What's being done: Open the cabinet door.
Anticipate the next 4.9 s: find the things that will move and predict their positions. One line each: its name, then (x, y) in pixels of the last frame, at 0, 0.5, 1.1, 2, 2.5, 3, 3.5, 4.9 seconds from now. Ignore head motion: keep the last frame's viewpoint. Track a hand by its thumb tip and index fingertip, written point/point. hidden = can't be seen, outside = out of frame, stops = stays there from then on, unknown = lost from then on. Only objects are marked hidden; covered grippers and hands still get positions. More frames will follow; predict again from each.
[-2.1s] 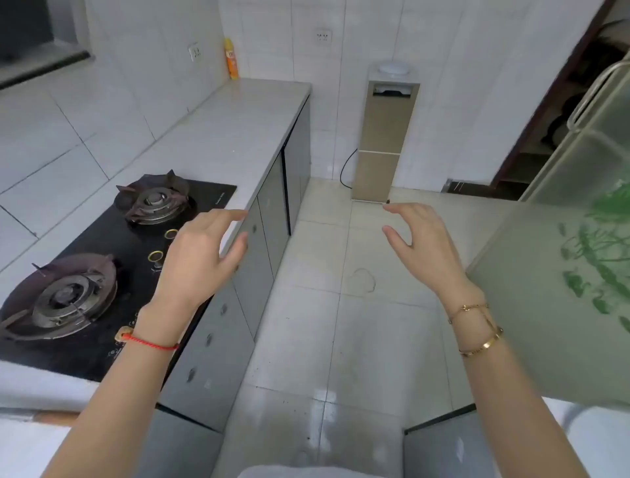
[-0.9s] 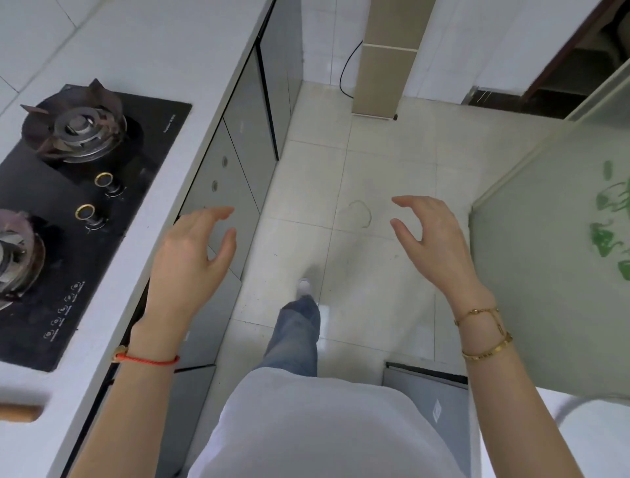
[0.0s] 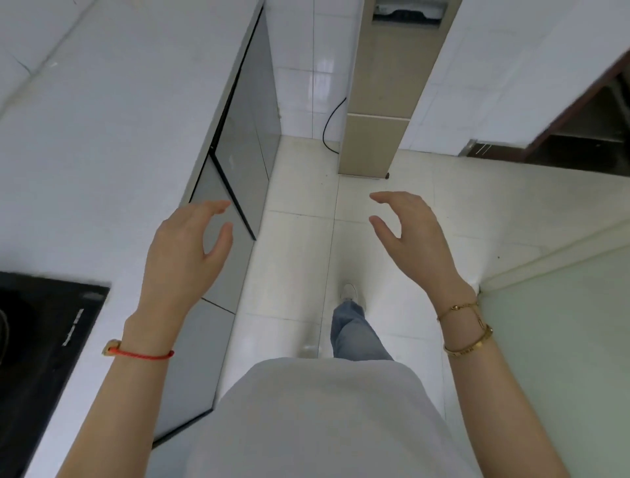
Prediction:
grey cabinet door with black frame (left-hinged): (222, 235) (222, 235) (222, 235) (222, 235) (222, 235) (222, 235) (222, 235) (237, 230)
left hand: (224, 228)/(224, 207) (254, 94)/(247, 82) (200, 59)/(190, 52) (238, 77)/(223, 77) (247, 152)/(236, 154) (244, 188)/(235, 188) (223, 171)/(212, 167) (246, 170)/(233, 173)
right hand: (376, 218)/(374, 199) (359, 68)/(353, 57) (261, 21)/(251, 14) (241, 33)/(227, 35) (247, 108)/(235, 108) (244, 154)/(234, 151) (231, 149)/(219, 141) (245, 160)/(234, 152)

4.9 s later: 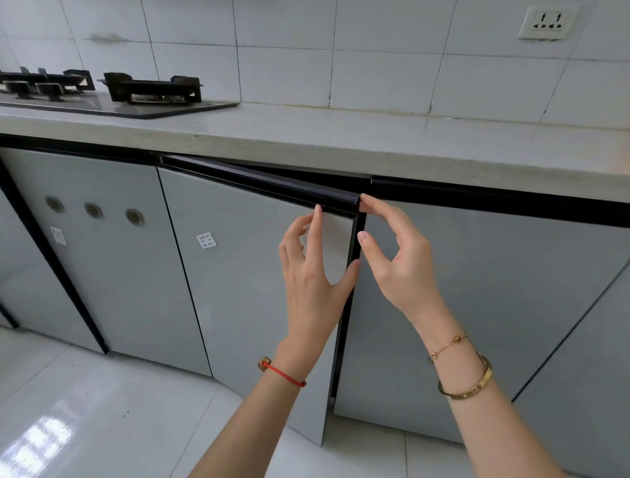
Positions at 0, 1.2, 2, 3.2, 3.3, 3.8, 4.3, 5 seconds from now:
grey cabinet door with black frame (left-hinged): (262, 301) (178, 346) (136, 323) (180, 352) stops
grey cabinet door with black frame (right-hinged): (463, 315) (463, 315) (463, 315) (463, 315) (463, 315) (466, 307) (482, 348) (516, 391)
left hand: (356, 258)/(317, 209) (65, 373)/(17, 331) outside (316, 251)/(300, 210) (343, 248)/(326, 208) (374, 246)/(366, 222) (386, 296)/(384, 270) (530, 471)/(526, 396)
right hand: (363, 234)/(365, 198) (25, 350)/(18, 278) outside (344, 232)/(356, 191) (365, 226)/(381, 185) (380, 226)/(395, 187) (395, 270)/(417, 222) (566, 412)/outside

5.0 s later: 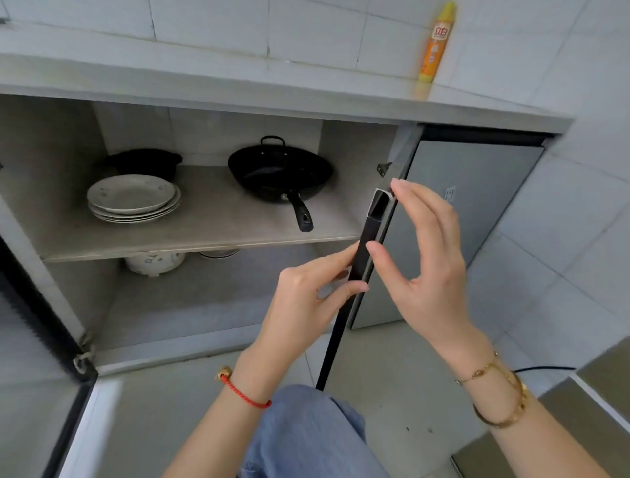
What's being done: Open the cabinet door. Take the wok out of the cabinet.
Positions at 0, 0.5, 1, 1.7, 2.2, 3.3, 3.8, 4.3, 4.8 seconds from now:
grey cabinet door with black frame (right-hinged): (362, 266) (435, 277) (444, 277) (436, 277) (431, 268) stops
black wok with long handle: (281, 172) (281, 172) (281, 172) (281, 172) (281, 172) (281, 172) (281, 172) (281, 172) (284, 191)
left hand: (365, 283)/(358, 240) (509, 319)/(504, 262) (574, 312)/(569, 260) (570, 316)/(568, 260) (499, 281)/(496, 251) (270, 197)/(262, 188) (294, 193)/(288, 206) (298, 201)/(295, 206) (308, 233)/(304, 235)
right hand: (374, 235)/(399, 189) (526, 272)/(567, 225) (614, 267)/outside (618, 271)/outside (613, 257)/outside (315, 203)/(320, 186) (293, 206)/(305, 206) (290, 212)/(299, 216) (302, 250)/(310, 251)

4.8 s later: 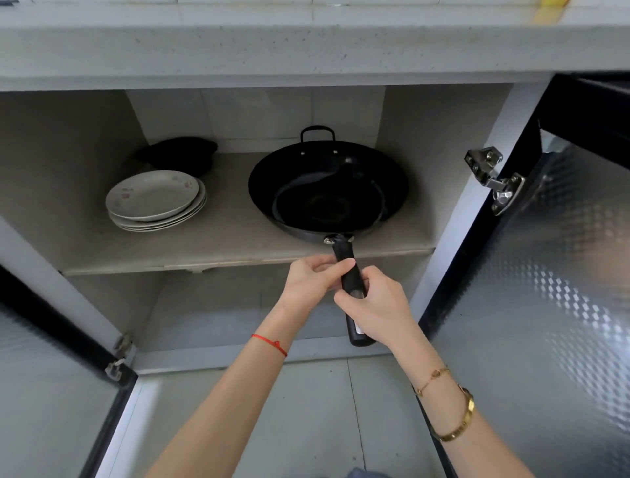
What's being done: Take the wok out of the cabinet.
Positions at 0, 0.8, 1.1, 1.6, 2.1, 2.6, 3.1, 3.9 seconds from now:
black wok with long handle: (328, 190) (331, 197) (329, 197) (327, 214) (335, 250) hidden hidden hidden
left hand: (351, 262)/(347, 260) (352, 305)/(354, 295) (361, 308)/(359, 296) (373, 332)/(365, 314) outside unknown
right hand: (339, 290)/(352, 289) (335, 337)/(337, 323) (340, 341)/(343, 335) (361, 381)/(358, 369) outside unknown

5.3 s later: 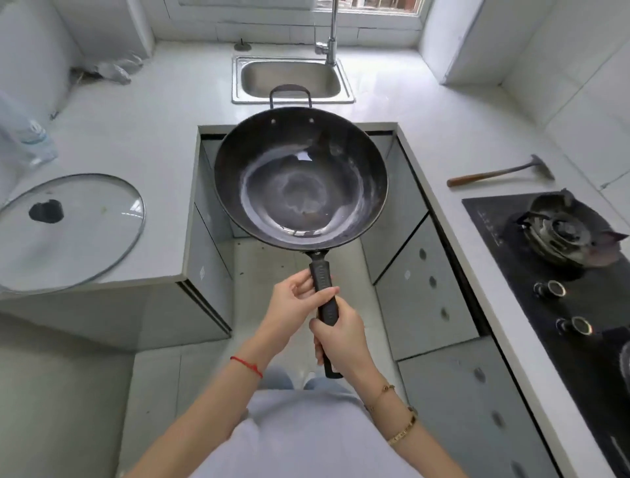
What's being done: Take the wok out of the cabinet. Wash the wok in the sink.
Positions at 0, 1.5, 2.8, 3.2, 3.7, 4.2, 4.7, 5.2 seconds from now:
black wok with long handle: (300, 179) (296, 41) (292, 56) (291, 57) (291, 57) (292, 56) stops
chrome faucet lever: (318, 43) (318, 43) (318, 43) (318, 43) (317, 34) (315, 31) (315, 24) (315, 24)
left hand: (336, 292)/(331, 272) (313, 88)/(309, 89) (310, 99)/(304, 103) (310, 100)/(309, 103) (310, 98)/(309, 102) (310, 98)/(309, 100) (309, 98)/(309, 101) (305, 95)/(305, 103)
right hand: (320, 324)/(313, 313) (304, 98)/(304, 97) (331, 66)/(330, 67) (318, 30)/(324, 25) (308, 29)/(317, 22) (311, 35)/(316, 28) (322, 76)/(322, 78) (297, 101)/(303, 107)

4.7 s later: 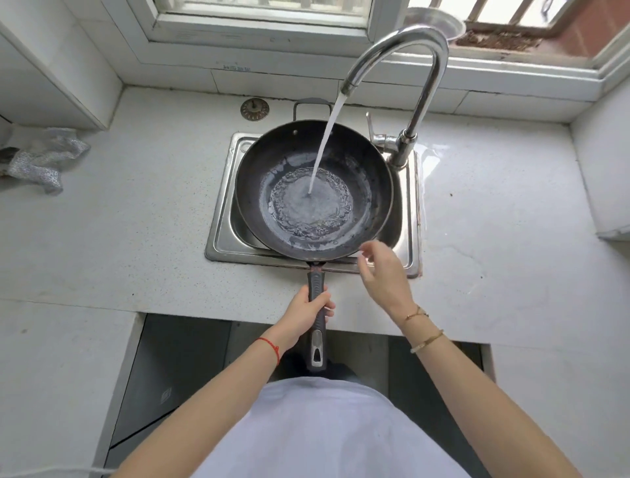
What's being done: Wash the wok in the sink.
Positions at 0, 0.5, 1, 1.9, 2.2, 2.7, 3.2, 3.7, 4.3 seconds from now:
black wok with long handle: (314, 191) (312, 193) (310, 192) (311, 192) (304, 179) (299, 188) (305, 175) (283, 181) (297, 185)
left hand: (328, 292)/(327, 290) (321, 288)/(321, 287) (322, 289)/(325, 287) (322, 290)/(329, 287) (328, 290)/(330, 284) (323, 288)/(328, 287) (334, 284)/(338, 280) (319, 287)/(318, 280) (321, 284)/(327, 285)
right hand: (361, 256)/(361, 253) (300, 313)/(312, 314) (303, 303)/(307, 303) (306, 305)/(305, 315) (315, 310)/(313, 317) (311, 312)/(307, 322) (322, 307)/(319, 314) (308, 315)/(305, 319) (312, 308)/(309, 319)

